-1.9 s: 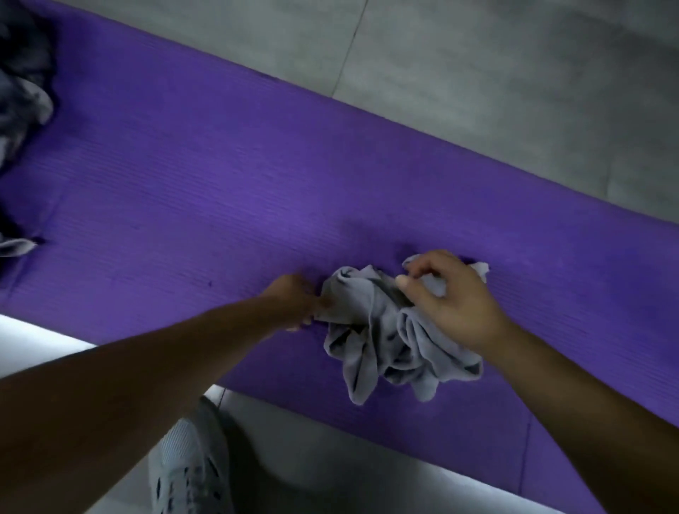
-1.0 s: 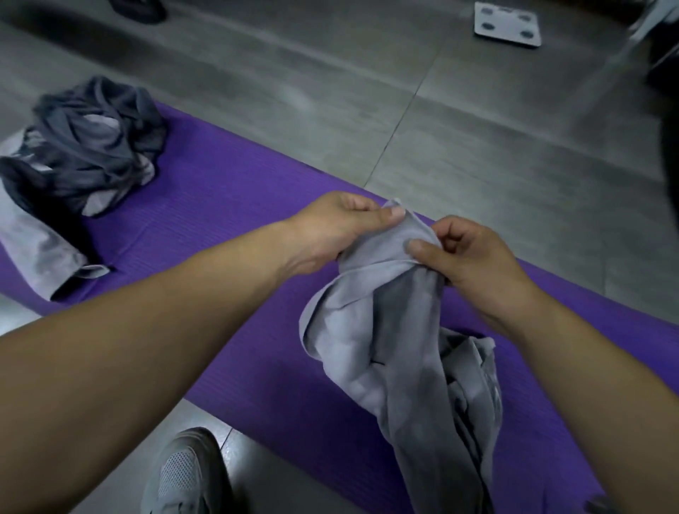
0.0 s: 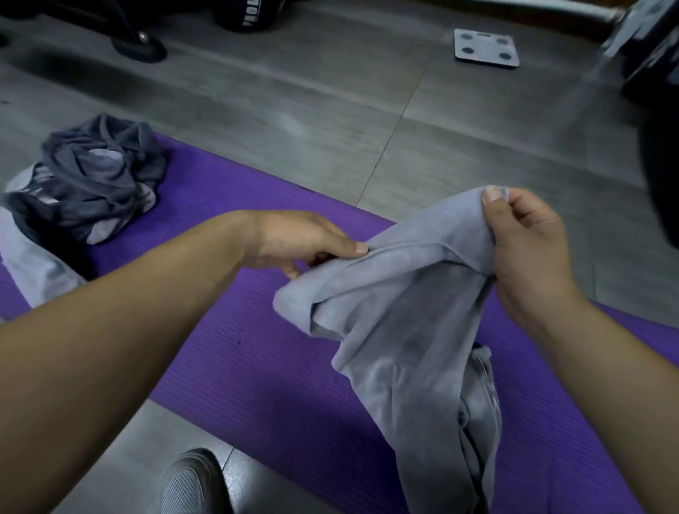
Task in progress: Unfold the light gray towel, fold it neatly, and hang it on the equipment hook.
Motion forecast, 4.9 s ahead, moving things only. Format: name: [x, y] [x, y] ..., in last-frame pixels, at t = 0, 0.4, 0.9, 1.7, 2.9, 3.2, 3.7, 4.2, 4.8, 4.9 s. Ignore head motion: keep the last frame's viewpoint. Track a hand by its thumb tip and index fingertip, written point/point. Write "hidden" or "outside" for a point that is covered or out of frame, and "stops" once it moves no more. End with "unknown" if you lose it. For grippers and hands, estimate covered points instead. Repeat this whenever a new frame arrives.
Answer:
light gray towel: [414, 350] [404, 352] [399, 363] [366, 385] [333, 334] [296, 310] [324, 325] [316, 326] [354, 328] [369, 334]
left hand: [372, 256]/[358, 275] [353, 261]/[337, 252] [342, 279]/[336, 282] [262, 358]/[254, 350] [194, 318]/[199, 323] [151, 304]/[151, 307] [278, 293]/[287, 290] [367, 290]/[367, 289] [444, 322]/[447, 309] [444, 310]/[439, 309]
right hand: [488, 188]/[474, 202] [468, 198]/[454, 217] [456, 210]/[448, 232] [382, 251]/[382, 257] [321, 203]/[324, 204] [254, 200]/[258, 192] [340, 283]/[351, 287] [382, 311]/[385, 318] [461, 332]/[453, 330] [469, 337]/[462, 335]

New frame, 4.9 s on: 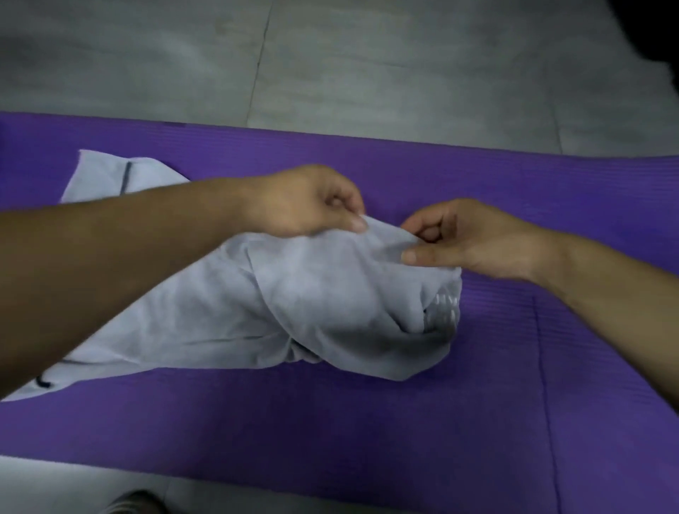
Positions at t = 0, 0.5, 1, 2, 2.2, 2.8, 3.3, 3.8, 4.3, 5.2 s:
light gray towel: [265, 297] [316, 294] [363, 300] [303, 262] [307, 266] [326, 261] [334, 273] [339, 282] [350, 283] [351, 280]
left hand: [364, 228]/[359, 228] [399, 237]/[397, 214] [496, 228]/[482, 229] [454, 257]/[430, 235] [452, 254]/[429, 235] [462, 254]/[436, 225] [462, 296]/[446, 264] [471, 295]/[447, 264] [487, 302]/[460, 265] [459, 257]/[441, 217]
right hand: [400, 255]/[394, 255] [534, 237]/[503, 245] [604, 236]/[565, 232] [547, 242]/[556, 258] [558, 225]/[557, 234] [589, 289]/[565, 286] [557, 307]/[553, 308] [600, 328]/[575, 335] [619, 336]/[602, 364] [622, 206]/[630, 222]

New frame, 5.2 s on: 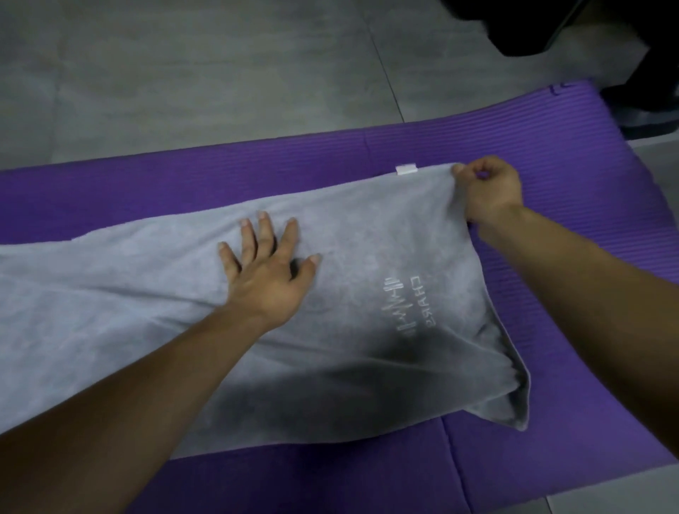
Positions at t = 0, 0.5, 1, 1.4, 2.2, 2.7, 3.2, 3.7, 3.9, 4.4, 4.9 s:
light gray towel: [202, 313] [229, 320] [219, 296] [225, 305] [186, 326] [136, 345] [53, 368] outside outside outside outside
left hand: [313, 255]/[291, 217] [326, 223]/[304, 183] [339, 346]/[330, 300] [347, 341]/[331, 295] [334, 328]/[297, 274] outside outside outside outside outside outside
right hand: [455, 164]/[463, 178] [451, 163]/[467, 153] [472, 321]/[517, 330] [509, 334]/[524, 358] [474, 350]/[478, 327] [164, 374]/[174, 353] outside outside outside outside outside

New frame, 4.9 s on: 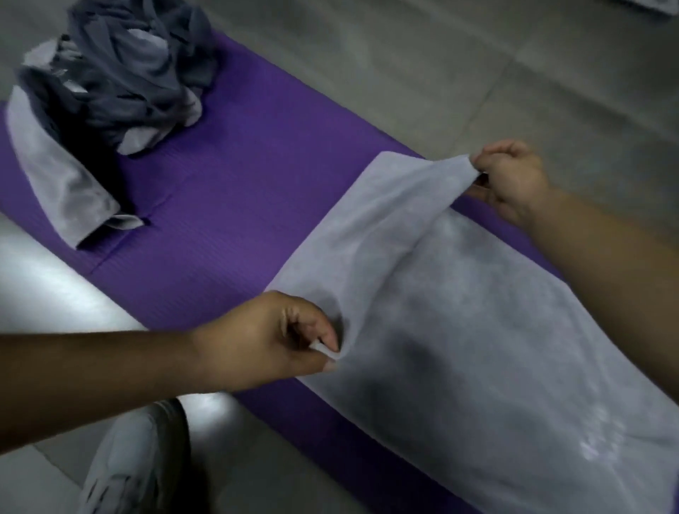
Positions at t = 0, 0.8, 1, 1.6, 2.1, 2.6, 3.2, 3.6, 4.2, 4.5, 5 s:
light gray towel: [456, 318] [551, 401] [540, 396] [543, 411] [543, 411] [521, 419] [471, 352] [497, 356] [516, 375] [515, 377] [529, 378]
left hand: [338, 368]/[338, 352] outside outside outside [350, 425]/[347, 439] [361, 416]/[352, 403] [302, 342]/[305, 351] [412, 399]/[414, 410] outside outside outside
right hand: [471, 161]/[482, 151] outside outside [665, 383]/[664, 367] [464, 345]/[464, 313] [465, 241]/[457, 227] [444, 183]/[440, 187] [497, 198]/[495, 209] [624, 297]/[634, 292] [617, 315]/[620, 310] [635, 327]/[631, 316]

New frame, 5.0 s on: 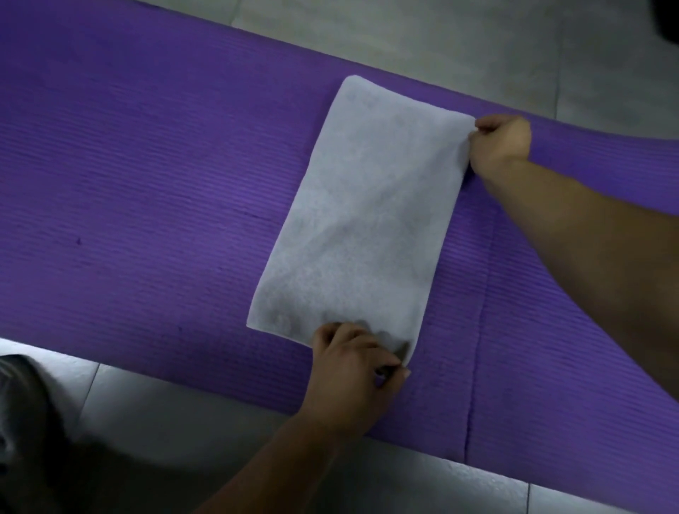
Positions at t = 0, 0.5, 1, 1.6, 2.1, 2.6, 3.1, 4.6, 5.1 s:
light gray towel: [361, 217] [357, 229] [357, 229] [291, 209] [222, 173] [260, 172] [252, 163] [259, 180] [268, 182]
left hand: [411, 365]/[395, 370] [355, 305]/[321, 256] [304, 333]/[280, 291] [201, 275]/[195, 289] [179, 255]/[174, 257] [249, 276]/[245, 261] [253, 267]/[217, 236] [250, 233]/[237, 211] [257, 156]/[235, 144]
right hand: [475, 134]/[474, 125] [385, 187]/[392, 154] [330, 169]/[328, 150] [291, 90]/[296, 84] [260, 37]/[275, 53] [303, 110]/[322, 86] [280, 80]/[306, 37] [288, 93]/[309, 69] [299, 170]/[314, 156]

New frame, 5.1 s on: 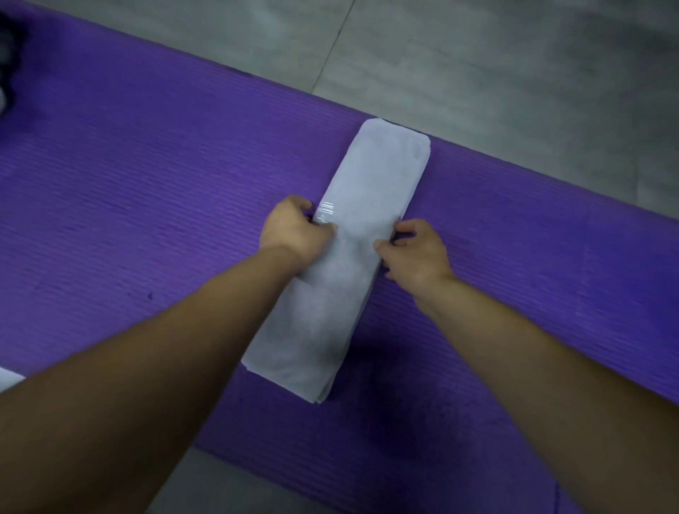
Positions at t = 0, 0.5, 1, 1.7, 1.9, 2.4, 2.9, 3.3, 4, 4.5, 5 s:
light gray towel: [345, 254] [346, 260] [419, 198] [437, 394] [393, 335] [392, 325] [389, 319] [395, 320] [384, 217] hidden hidden
left hand: [334, 225]/[310, 210] [351, 216]/[342, 217] [408, 109]/[378, 81] [449, 272]/[443, 263] [403, 251]/[387, 275] [376, 326]/[367, 330] [367, 354]/[351, 313] [409, 314]/[371, 251] [229, 223]/[234, 213] unknown
right hand: [374, 242]/[391, 229] [380, 223]/[389, 227] [485, 148]/[497, 112] [490, 303]/[475, 298] [439, 277]/[436, 276] [430, 279]/[437, 245] [421, 269]/[431, 254] [420, 275]/[432, 253] [439, 221]/[455, 150] unknown

